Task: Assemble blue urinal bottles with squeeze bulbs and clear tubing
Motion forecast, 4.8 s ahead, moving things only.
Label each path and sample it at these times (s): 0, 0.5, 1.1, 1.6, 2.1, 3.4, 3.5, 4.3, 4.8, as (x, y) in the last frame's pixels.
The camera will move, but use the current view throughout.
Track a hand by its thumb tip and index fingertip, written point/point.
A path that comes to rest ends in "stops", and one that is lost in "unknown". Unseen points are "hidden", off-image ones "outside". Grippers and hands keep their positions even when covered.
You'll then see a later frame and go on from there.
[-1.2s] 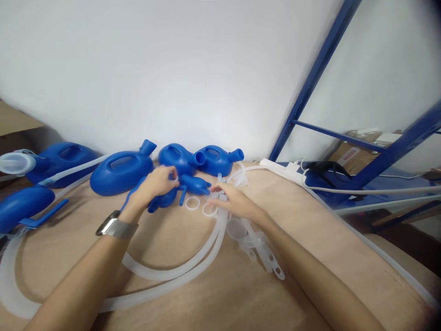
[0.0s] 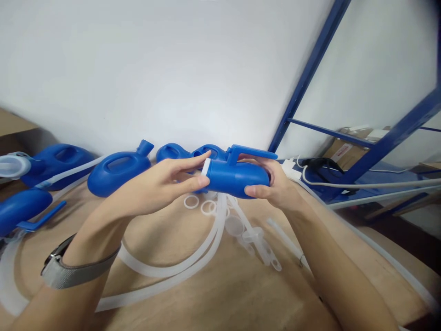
blue bulb cup with handle: (238, 177) (242, 184) (246, 192) (244, 187) (268, 150) (247, 166) (245, 168) (252, 167) (250, 177)
white sealing ring: (206, 172) (211, 182) (219, 193) (210, 182) (241, 134) (218, 158) (216, 162) (223, 164) (224, 175)
clear cap with strap: hidden hidden hidden hidden hidden (210, 194) (209, 192) (196, 179) (218, 174)
left hand: (209, 181)/(212, 153) (220, 203)/(217, 161) (228, 218)/(229, 168) (215, 196)/(216, 177) (209, 204)/(217, 196) (209, 199)/(211, 195) (210, 197)/(210, 199) (201, 179)/(196, 174) (219, 189)/(228, 154)
right hand: (241, 188)/(234, 159) (252, 186)/(235, 164) (252, 176)/(221, 172) (248, 185)/(233, 167) (269, 155)/(267, 134) (240, 180)/(240, 145) (237, 184)/(238, 150) (248, 174)/(244, 152) (251, 171)/(242, 164)

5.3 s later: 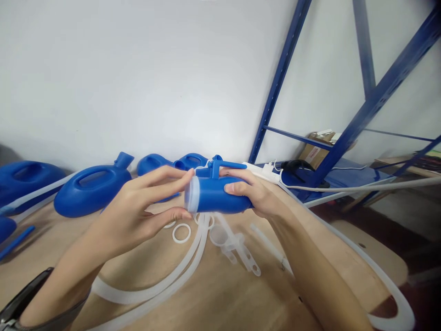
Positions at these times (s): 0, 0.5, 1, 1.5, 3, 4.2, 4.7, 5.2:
blue bulb cup with handle: (220, 195) (219, 201) (210, 206) (182, 208) (193, 241) (236, 191) (247, 199) (245, 202)
clear cap with strap: (192, 194) (197, 203) (193, 210) (165, 208) (174, 240) (219, 180) (234, 193) (231, 194)
left hand: (192, 211)/(204, 176) (191, 216)/(212, 182) (200, 206)/(200, 164) (164, 169)/(168, 193) (196, 210)/(190, 224) unknown
right hand: (221, 185)/(213, 178) (222, 190)/(214, 182) (217, 198)/(211, 177) (193, 205)/(206, 161) (204, 222)/(182, 191) (231, 168)/(232, 174) (242, 181)/(243, 187) (241, 187)/(237, 193)

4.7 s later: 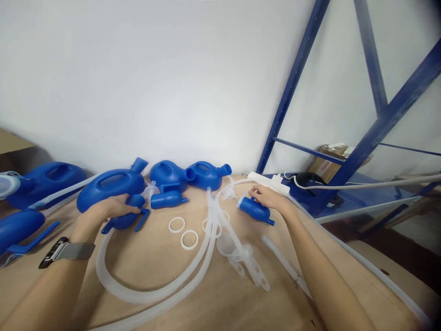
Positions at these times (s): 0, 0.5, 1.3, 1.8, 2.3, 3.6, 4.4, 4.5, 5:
blue urinal bottle: (169, 175) (169, 175) (169, 174) (167, 197) (161, 254) (139, 262) (143, 255) stops
white sealing ring: (189, 239) (189, 239) (189, 239) (199, 240) hidden (194, 226) (196, 223) stops
blue bulb cup with handle: (127, 215) (129, 210) (131, 205) stops
right hand: (250, 191)/(251, 197) (248, 197)/(245, 203) (199, 247)/(189, 232) (207, 244)/(202, 241) unknown

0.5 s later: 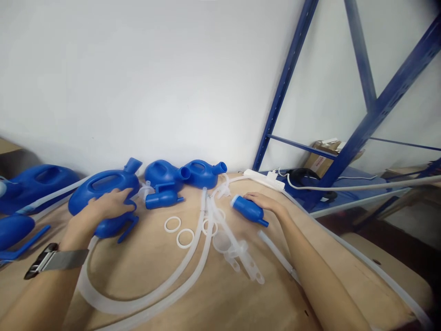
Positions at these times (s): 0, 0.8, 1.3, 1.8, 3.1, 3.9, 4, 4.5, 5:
blue urinal bottle: (163, 174) (168, 176) (169, 195) (176, 274) (134, 264) (147, 241) (148, 238) (142, 235) (127, 243)
white sealing ring: (185, 238) (185, 238) (194, 239) hidden (188, 224) (189, 224) (190, 224) (190, 223) (198, 229)
right hand: (244, 195)/(241, 200) (195, 246)/(185, 231) (203, 242)/(198, 240) unknown

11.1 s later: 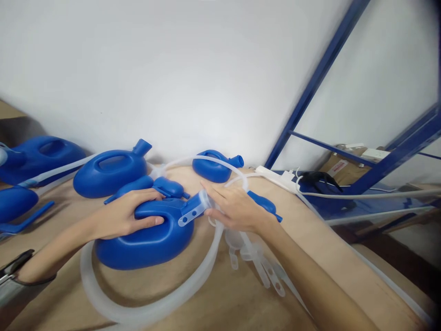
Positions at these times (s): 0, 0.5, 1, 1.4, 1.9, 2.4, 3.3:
clear corrugated tube with cap: (90, 280) (89, 282) (89, 282) (89, 284) (84, 287) (87, 297) (86, 295)
left hand: (165, 216)/(168, 203) (166, 215)/(170, 201) (166, 216)/(169, 202) (169, 216)/(169, 204) (172, 218)/(170, 206) (183, 202)/(182, 204) (185, 206)/(189, 207)
right hand: (203, 211)/(198, 184) (186, 224)/(201, 194) (191, 225)/(202, 199) (184, 223)/(190, 184) (184, 201)/(188, 202) (187, 198)/(192, 204) (190, 196)/(193, 207)

